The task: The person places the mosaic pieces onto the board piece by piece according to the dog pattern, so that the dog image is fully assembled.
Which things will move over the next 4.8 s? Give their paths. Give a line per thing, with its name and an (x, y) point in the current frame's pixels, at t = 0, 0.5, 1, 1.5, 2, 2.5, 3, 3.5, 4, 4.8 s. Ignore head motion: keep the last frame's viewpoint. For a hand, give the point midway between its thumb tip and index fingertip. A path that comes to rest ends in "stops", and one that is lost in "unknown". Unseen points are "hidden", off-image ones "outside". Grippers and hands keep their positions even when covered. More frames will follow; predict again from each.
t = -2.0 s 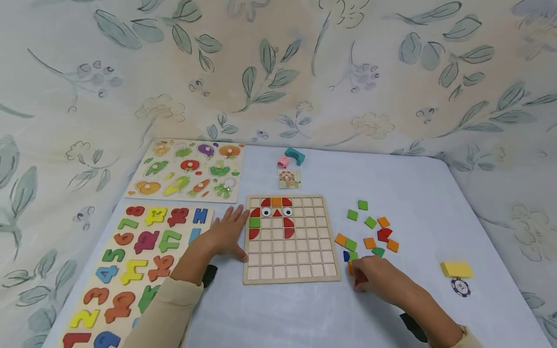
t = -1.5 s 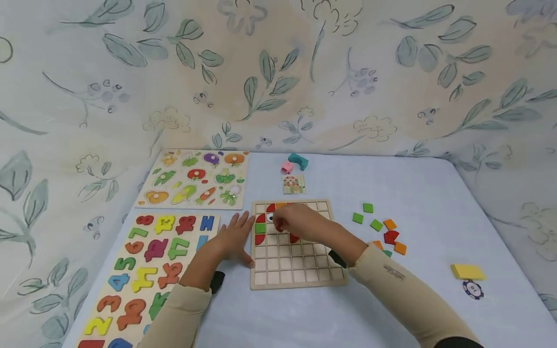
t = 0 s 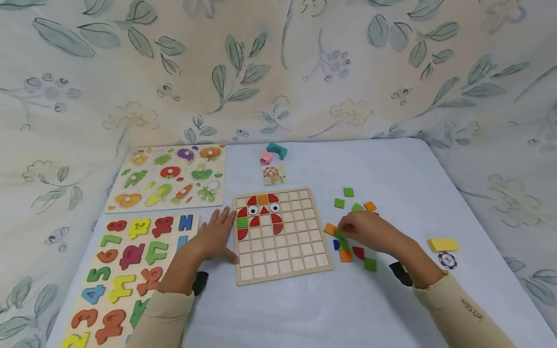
red quarter-circle tile: (359, 252) (357, 251) (287, 229) (254, 232) stops
orange square tile: (330, 229) (330, 229) (330, 229) (330, 229) (330, 229) (330, 229) (328, 230) (329, 224) (271, 231) (269, 232)
right hand: (341, 235) (358, 257) (290, 235) (257, 237) (258, 233) (261, 231) (327, 233) (329, 230) (275, 233) (271, 235)

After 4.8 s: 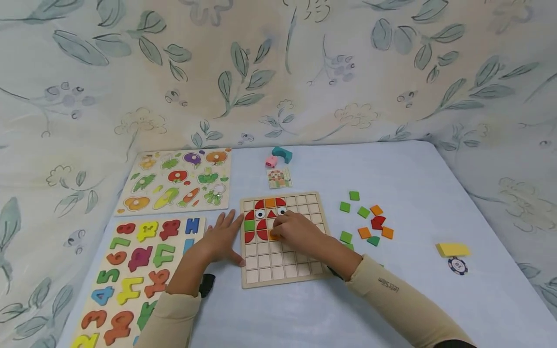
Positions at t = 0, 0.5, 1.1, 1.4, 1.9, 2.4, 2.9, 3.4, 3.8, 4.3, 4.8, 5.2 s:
green square tile: (345, 207) (343, 208) (306, 220) (274, 247) stops
green square tile: (354, 195) (354, 195) (354, 195) (354, 195) (354, 195) (345, 199) (335, 202) (276, 258) stops
right hand: (276, 238) (344, 210) (308, 226) (277, 252) (275, 251) (340, 197) (333, 208) (279, 263) (278, 265) (282, 266) (337, 236) (338, 236)

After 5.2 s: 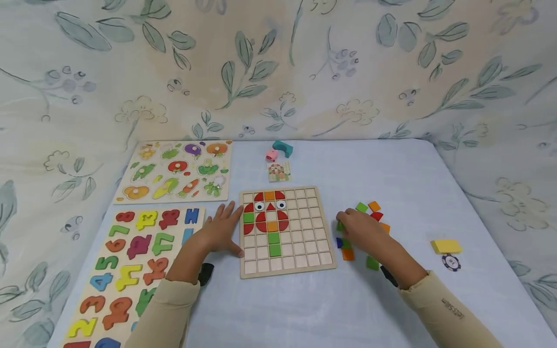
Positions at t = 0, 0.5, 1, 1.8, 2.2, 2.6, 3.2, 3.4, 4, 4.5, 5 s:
green square tile: (340, 227) (275, 266) stops
orange square tile: (361, 228) (361, 228) (361, 228) (335, 221) (288, 240) stops
orange square tile: (374, 206) (374, 206) (374, 206) (374, 206) (374, 206) (374, 206) (373, 205) (371, 200) (289, 250) stops
right hand: (337, 231) (278, 266) (294, 248) (333, 225) (288, 241) (289, 239) (375, 208) (368, 206) (290, 255) (296, 251) (351, 259)

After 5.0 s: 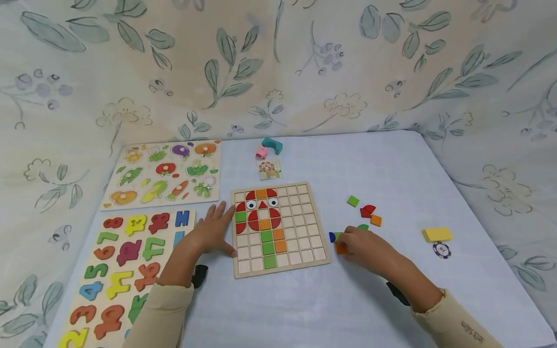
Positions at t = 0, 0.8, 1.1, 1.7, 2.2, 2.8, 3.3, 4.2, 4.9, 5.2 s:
orange square tile: (341, 248) (300, 234) (290, 233) stops
orange square tile: (376, 220) (376, 220) (376, 220) (376, 220) (375, 219) (296, 244) stops
teal quarter-circle tile: (363, 227) (363, 227) (363, 227) (363, 227) (363, 227) (363, 227) (363, 227) (318, 223) (299, 231) (300, 232)
right hand: (344, 254) (303, 240) (291, 238) (315, 229) (378, 225) (300, 248) (307, 243) (324, 227) (304, 231) (330, 228)

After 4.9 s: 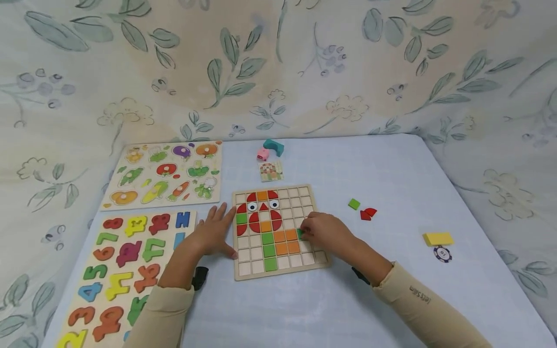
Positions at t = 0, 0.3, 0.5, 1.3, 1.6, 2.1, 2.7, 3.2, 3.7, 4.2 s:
green square tile: (337, 237) (337, 237) (336, 236) (305, 245) stops
green square tile: (354, 204) (354, 204) (354, 204) (354, 204) (354, 204) (353, 204) (309, 256) stops
right hand: (306, 232) (333, 230) (339, 239) (309, 251) (319, 234) (354, 208) (312, 258) (309, 266) (374, 213) (374, 215)

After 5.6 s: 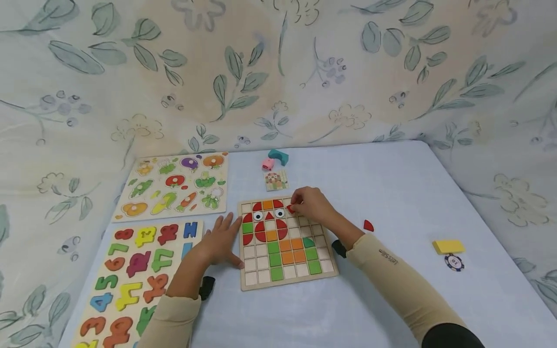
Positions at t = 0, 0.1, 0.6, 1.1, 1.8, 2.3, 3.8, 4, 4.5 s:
green square tile: (374, 266) (374, 266) (374, 266) (374, 266) (375, 267) (340, 240) (292, 222) stops
right hand: (293, 208) (293, 208) (291, 212) (316, 210) (371, 260) (343, 247) (366, 223) (366, 227) (300, 231)

